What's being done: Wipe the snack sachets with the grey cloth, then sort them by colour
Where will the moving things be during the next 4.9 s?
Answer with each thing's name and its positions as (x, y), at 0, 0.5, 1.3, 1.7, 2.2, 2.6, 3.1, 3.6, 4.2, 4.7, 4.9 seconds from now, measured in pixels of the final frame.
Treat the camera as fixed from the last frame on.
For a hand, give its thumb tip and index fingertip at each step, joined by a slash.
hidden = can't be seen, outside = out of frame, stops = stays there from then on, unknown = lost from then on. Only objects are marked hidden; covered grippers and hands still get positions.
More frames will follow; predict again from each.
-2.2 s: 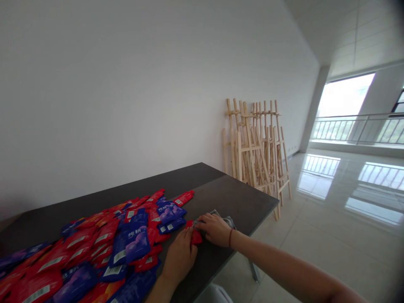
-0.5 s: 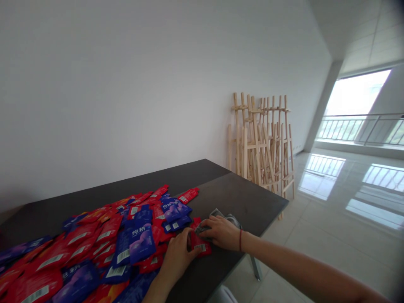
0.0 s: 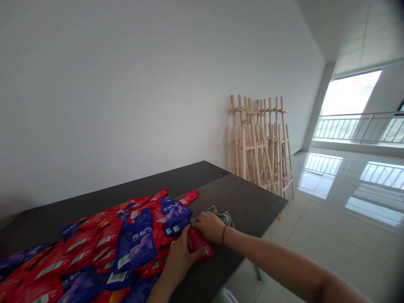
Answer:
grey cloth: (218, 219) (217, 231) (223, 232) (230, 221) (251, 194) (247, 201) (249, 189) stops
small red sachet: (187, 199) (187, 199) (187, 199) (187, 199) (187, 199) (187, 199) (187, 199) (185, 201) (197, 206) (198, 202) (199, 201)
left hand: (201, 249)/(191, 227) (201, 253)/(191, 228) (195, 250)/(194, 227) (199, 249)/(199, 233) (202, 257)/(200, 233) (198, 260)/(205, 235) (203, 258)/(205, 235) (199, 259)/(205, 235) (201, 256)/(205, 234) (196, 257)/(203, 233) (196, 259)/(203, 234)
right hand: (197, 231)/(196, 229) (211, 256)/(199, 254) (211, 258)/(200, 255) (222, 240)/(213, 238) (243, 197)/(236, 198) (225, 203)/(222, 204) (239, 188)/(237, 189) (188, 203)/(184, 200) (197, 208)/(196, 210) (201, 200)/(204, 201) (198, 199)/(200, 201)

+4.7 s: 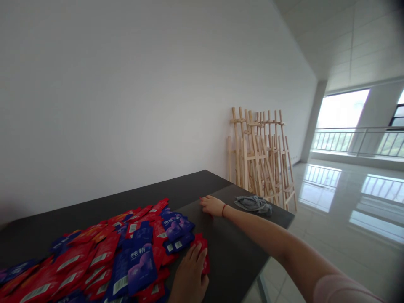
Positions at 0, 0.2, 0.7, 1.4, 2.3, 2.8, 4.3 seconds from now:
small red sachet: (201, 253) (201, 254) (200, 249) (196, 219) (200, 208) (199, 206) (213, 201)
small red sachet: (201, 215) (201, 213) (203, 210) (205, 207) hidden hidden hidden
left hand: (198, 279)/(206, 251) (198, 282)/(206, 252) (199, 274)/(205, 248) (195, 225)/(194, 220) (204, 244)/(206, 234) (205, 247)/(208, 234) (174, 251)/(178, 247)
right hand: (204, 212)/(206, 213) (200, 211)/(202, 213) (202, 219)/(199, 208) (194, 218)/(193, 219) (202, 206)/(197, 201) (198, 211)/(198, 205) (174, 241)/(166, 232)

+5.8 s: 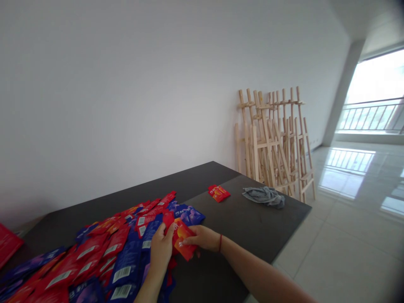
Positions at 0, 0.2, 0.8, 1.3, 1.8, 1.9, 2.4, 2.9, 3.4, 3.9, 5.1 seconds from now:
small red sachet: (184, 239) (186, 240) (209, 259) (208, 258) (204, 257) (203, 258) (205, 258) (206, 238) (212, 190) (208, 193) (208, 196)
small blue sachet: hidden hidden hidden hidden hidden hidden hidden (193, 231) (193, 231) (193, 231) (199, 238)
left hand: (174, 223)/(174, 230) (174, 226)/(173, 228) (197, 247)/(202, 249) (209, 266)/(209, 249) (210, 281)/(208, 250) (216, 291)/(210, 253) (216, 290)/(207, 253) (200, 259)/(193, 236) (203, 260)/(198, 236) (204, 261)/(200, 237) (197, 257)/(200, 236)
right hand: (180, 243)/(181, 242) (185, 247)/(186, 244) (217, 296)/(210, 252) (218, 302)/(210, 254) (213, 297)/(206, 254) (215, 296)/(205, 255) (217, 293)/(212, 258) (222, 242)/(211, 234) (209, 197)/(209, 193) (204, 202)/(205, 197) (210, 247)/(202, 240)

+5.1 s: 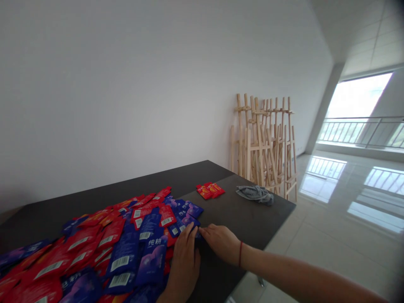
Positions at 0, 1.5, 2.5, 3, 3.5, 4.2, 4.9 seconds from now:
small blue sachet: (196, 231) (220, 219) (238, 204) stops
small blue sachet: (188, 210) (188, 210) (190, 208) (193, 220) (211, 246) (207, 244) (219, 243)
left hand: (193, 248)/(197, 229) (194, 260)/(199, 235) (195, 262)/(201, 237) (193, 257)/(198, 231) (208, 264)/(205, 239) (194, 254)/(202, 240) (195, 247)/(203, 242)
right hand: (205, 240)/(197, 233) (231, 230)/(219, 220) (192, 216)/(189, 206) (210, 232)/(200, 221) (218, 271)/(209, 239) (214, 251)/(202, 238) (231, 242)/(219, 238)

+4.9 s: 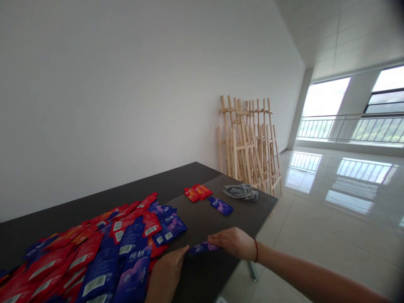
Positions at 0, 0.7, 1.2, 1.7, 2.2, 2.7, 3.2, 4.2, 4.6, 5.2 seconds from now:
small blue sachet: (203, 247) (214, 206) (218, 203) (219, 207) (219, 207) (219, 207) (219, 207) hidden hidden hidden
small blue sachet: (174, 224) (174, 224) (174, 224) (173, 225) (196, 246) (195, 248) (195, 247) (220, 203) stops
small blue sachet: hidden hidden hidden hidden (164, 210) (164, 210) (164, 210) (164, 210) (164, 210) (175, 218)
left hand: (182, 254)/(191, 247) (184, 254)/(189, 246) (183, 255)/(189, 247) (180, 255)/(188, 248) (183, 251)/(190, 246) (187, 252)/(192, 250) (175, 255)/(186, 240) stops
right hand: (218, 244)/(206, 241) (215, 221)/(215, 205) (221, 215)/(218, 203) (183, 232)/(174, 225) (208, 249)/(194, 237) (201, 249)/(197, 247) (203, 249)/(191, 246) (216, 211)/(211, 204) (186, 221)/(182, 209) unknown

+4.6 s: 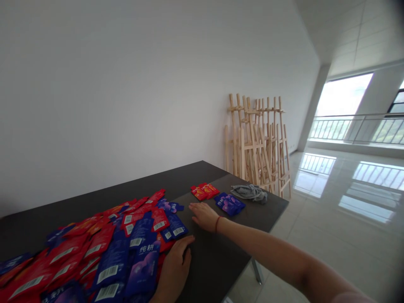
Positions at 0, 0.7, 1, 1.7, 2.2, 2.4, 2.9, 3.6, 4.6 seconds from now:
small blue sachet: (172, 206) (183, 215) (190, 221) (195, 244) (198, 252) (202, 252) (209, 250) (207, 251) (228, 201)
small red sachet: (160, 221) (160, 221) (176, 215) (180, 219) stops
left hand: (188, 249)/(195, 238) (186, 251)/(193, 237) (182, 242)/(176, 226) (191, 253)/(200, 246) (185, 258)/(199, 243) (186, 258)/(200, 247) (197, 263)/(205, 246) (196, 258)/(200, 245) (190, 251)/(192, 236)

